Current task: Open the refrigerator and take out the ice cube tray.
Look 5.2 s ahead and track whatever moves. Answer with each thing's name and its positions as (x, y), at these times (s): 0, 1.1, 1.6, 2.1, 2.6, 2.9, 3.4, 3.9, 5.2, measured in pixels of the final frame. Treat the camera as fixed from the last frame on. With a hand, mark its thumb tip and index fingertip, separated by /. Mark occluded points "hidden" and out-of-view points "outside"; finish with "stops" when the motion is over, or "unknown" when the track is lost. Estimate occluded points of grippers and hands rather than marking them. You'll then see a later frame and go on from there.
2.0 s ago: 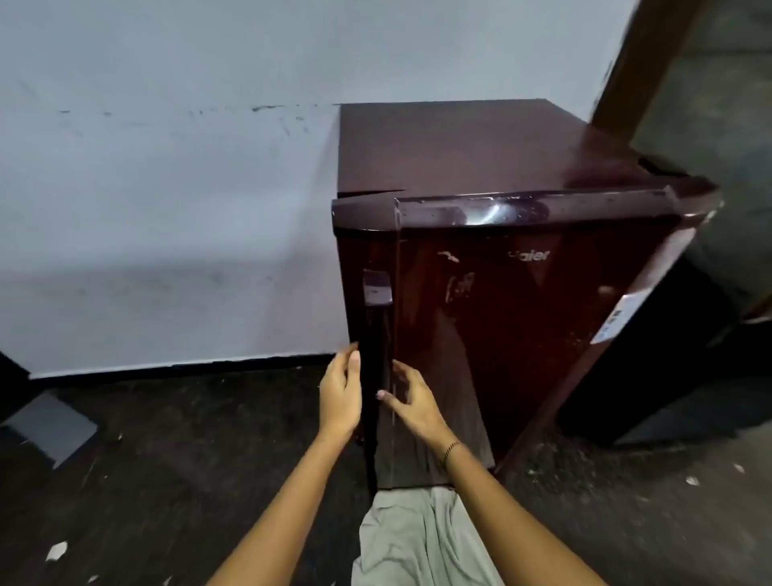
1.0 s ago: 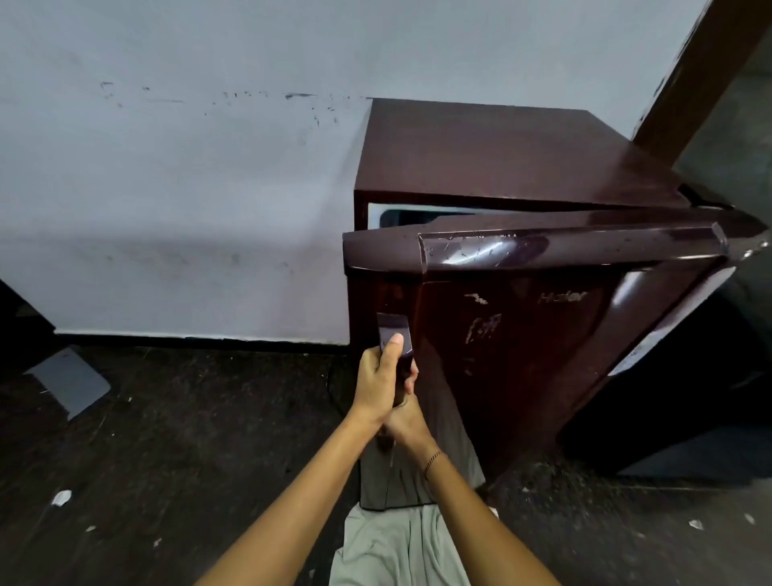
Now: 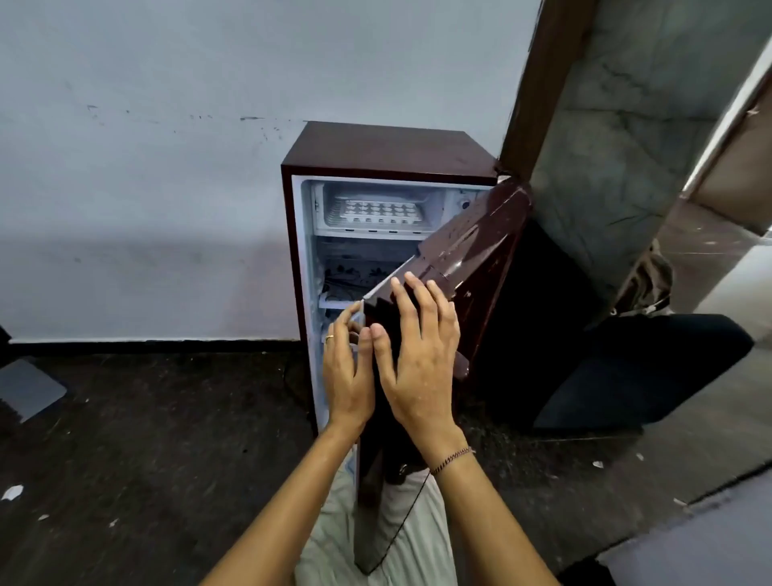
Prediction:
maroon refrigerator door: (440, 320) (516, 398) (514, 400) (551, 360) stops
white ice cube tray: (380, 213) (380, 213) (380, 213) (380, 213) (380, 213) (380, 213) (380, 213) (384, 211) (384, 247)
left hand: (365, 325)/(363, 303) (664, 339)/(669, 303) (641, 345)/(632, 305) (444, 350)/(429, 327) (376, 323)/(365, 313) (365, 289)/(357, 282) (371, 224)/(363, 218) (360, 200)/(343, 195) (349, 242)/(332, 232)
right hand: (380, 322)/(398, 280) (689, 354)/(710, 326) (677, 361)/(697, 331) (477, 364)/(476, 344) (404, 337)/(403, 330) (397, 292)/(398, 290) (402, 231)/(404, 228) (412, 205)/(417, 209) (426, 242)/(435, 238)

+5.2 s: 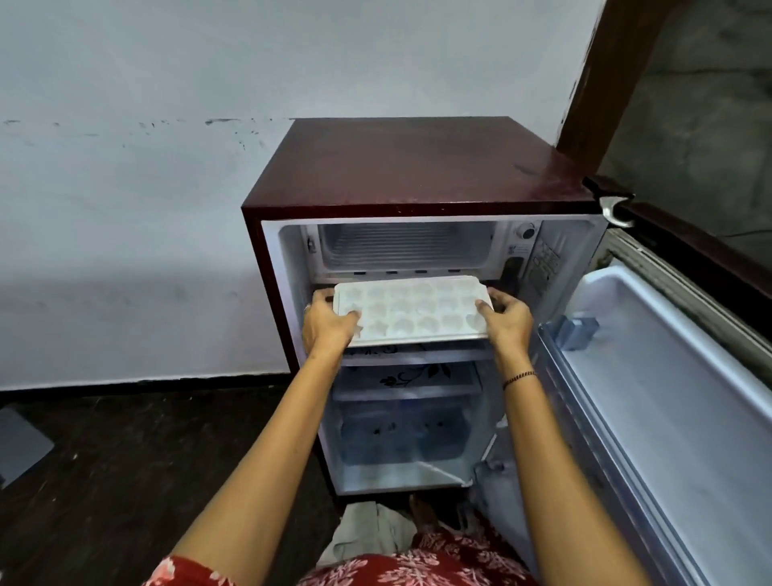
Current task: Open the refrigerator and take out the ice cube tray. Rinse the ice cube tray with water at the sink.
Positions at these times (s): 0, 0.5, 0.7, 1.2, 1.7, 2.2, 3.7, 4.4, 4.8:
white ice cube tray: (413, 309) (407, 412) (408, 464) outside outside outside hidden hidden hidden
left hand: (359, 309)/(335, 293) (337, 402)/(316, 383) (326, 454)/(305, 433) outside outside outside unknown
right hand: (478, 300)/(489, 291) (484, 410)/(496, 393) (488, 462)/(504, 442) outside outside outside unknown

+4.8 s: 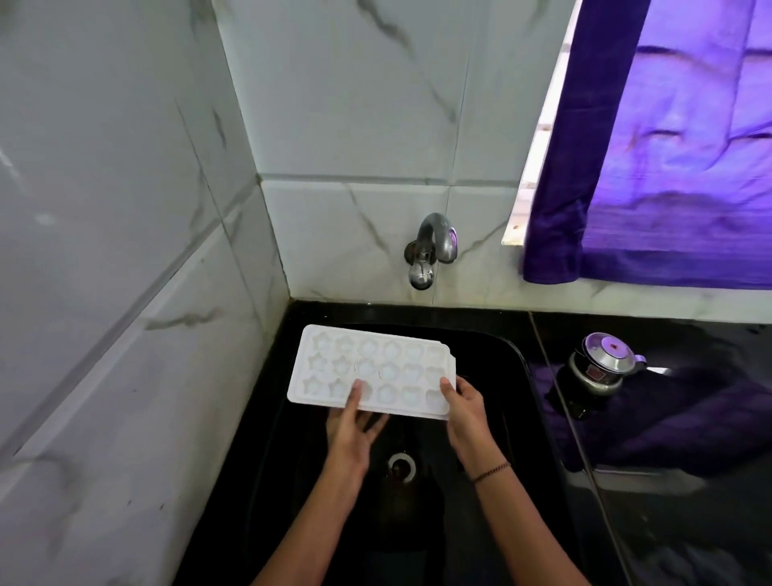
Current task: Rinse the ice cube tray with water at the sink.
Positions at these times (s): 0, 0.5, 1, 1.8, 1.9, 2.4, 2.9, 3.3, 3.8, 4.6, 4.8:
white ice cube tray: (373, 371) (367, 368) (375, 367) (365, 382) (363, 380) (367, 370) (369, 368) (377, 353) (374, 351) (379, 344) (381, 337)
left hand: (364, 381)/(357, 379) (381, 375)/(366, 366) (389, 373)/(373, 366) (382, 389)/(362, 382) (380, 386)/(360, 380) (384, 377)/(367, 371) (387, 374)/(370, 368) (396, 361)/(379, 356) (392, 357)/(379, 354) (385, 352)/(371, 353) (389, 345)/(374, 346)
right hand: (440, 380)/(436, 377) (434, 270)/(433, 286) (411, 266)/(426, 274) (431, 357)/(426, 360) (439, 360)/(426, 361) (439, 361)/(422, 349) (442, 362)/(425, 350) (418, 374)/(432, 353) (413, 387)/(430, 350) (430, 371)/(439, 354) (442, 370)/(446, 353)

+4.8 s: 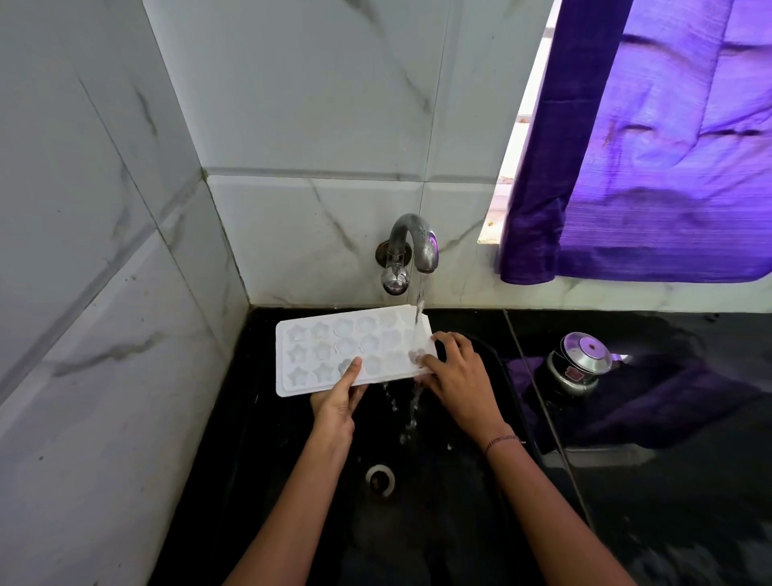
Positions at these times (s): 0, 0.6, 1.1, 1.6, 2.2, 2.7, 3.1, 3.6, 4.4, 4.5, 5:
white ice cube tray: (355, 350) (358, 358) (366, 390) (370, 384) (373, 356) (373, 355) (371, 352) (370, 348) (367, 372) (371, 379) (378, 396)
left hand: (363, 360)/(347, 360) (372, 376)/(342, 370) (381, 404)/(362, 401) (379, 397)/(360, 391) (381, 369)/(365, 360) (359, 370)/(351, 365) (356, 367)/(345, 364) (354, 361)/(339, 358) (360, 383)/(345, 382) (364, 386)/(348, 387) (365, 408)/(352, 402)
right hand: (421, 382)/(425, 363) (405, 400)/(407, 376) (416, 378)/(413, 366) (411, 374)/(411, 360) (416, 388)/(413, 351) (421, 386)/(412, 346) (425, 376)/(413, 346) (417, 378)/(419, 360) (409, 397)/(408, 369) (409, 400)/(407, 365) (403, 385)/(404, 377)

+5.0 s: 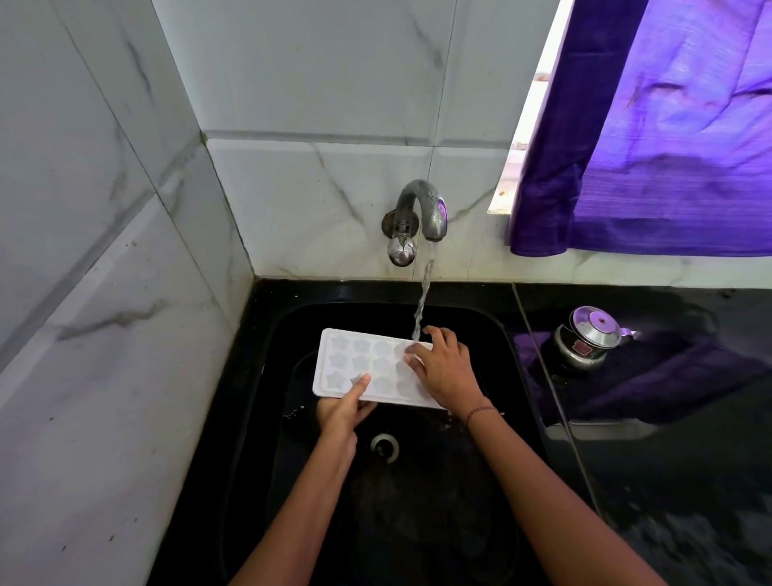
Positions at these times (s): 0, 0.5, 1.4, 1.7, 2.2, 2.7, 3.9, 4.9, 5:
white ice cube tray: (384, 367) (390, 357) (401, 329) (396, 329) (401, 315) (395, 319) (388, 355) (405, 358) (410, 356)
left hand: (370, 378)/(358, 373) (376, 367)/(364, 361) (382, 340)/(367, 333) (379, 340)/(364, 334) (383, 330)/(369, 322) (379, 332)/(364, 325) (372, 375)/(365, 365) (381, 368)/(378, 355) (385, 364)/(383, 351)
right hand: (408, 356)/(410, 349) (404, 352)/(412, 339) (403, 347)/(416, 331) (401, 348)/(414, 329) (418, 349)/(425, 328) (419, 353)/(416, 338) (418, 351)/(419, 363) (428, 351)/(430, 332) (430, 355)/(419, 331)

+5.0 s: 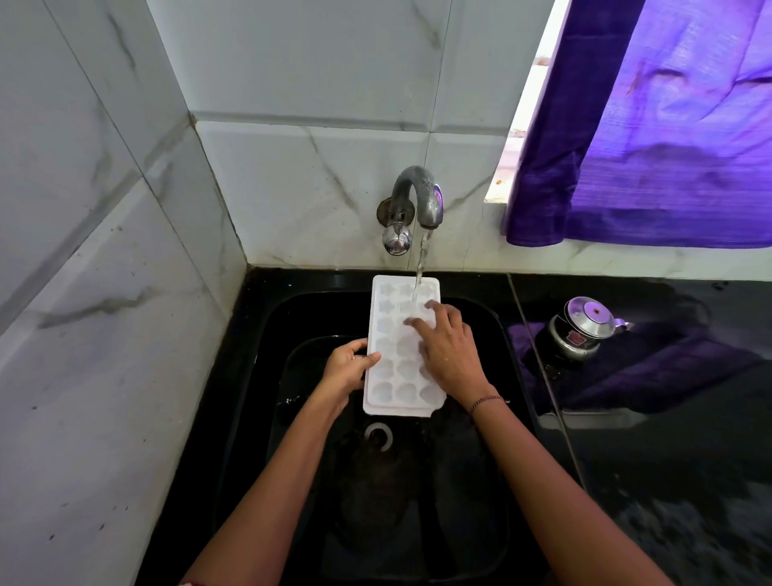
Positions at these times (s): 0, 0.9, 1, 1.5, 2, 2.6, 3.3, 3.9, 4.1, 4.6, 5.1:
white ice cube tray: (404, 346) (419, 349) (425, 346) (414, 355) (384, 369) (376, 380) (394, 376) (407, 371) (408, 372) (408, 370) (422, 365)
left hand: (379, 354)/(377, 341) (394, 355)/(393, 340) (400, 352)/(400, 338) (390, 364)/(389, 347) (376, 379)/(380, 358) (358, 388)/(351, 370) (370, 388)/(367, 370) (384, 383)/(380, 367) (385, 383)/(381, 366) (384, 383)/(383, 366) (399, 377)/(400, 359)
right hand: (424, 345)/(414, 320) (412, 334)/(411, 324) (410, 331)/(411, 327) (394, 341)/(399, 338) (393, 361)/(394, 344) (409, 358)/(398, 344) (424, 344)/(410, 333) (429, 342)/(413, 332) (421, 344)/(404, 327) (412, 338)/(404, 328) (425, 327)/(409, 320)

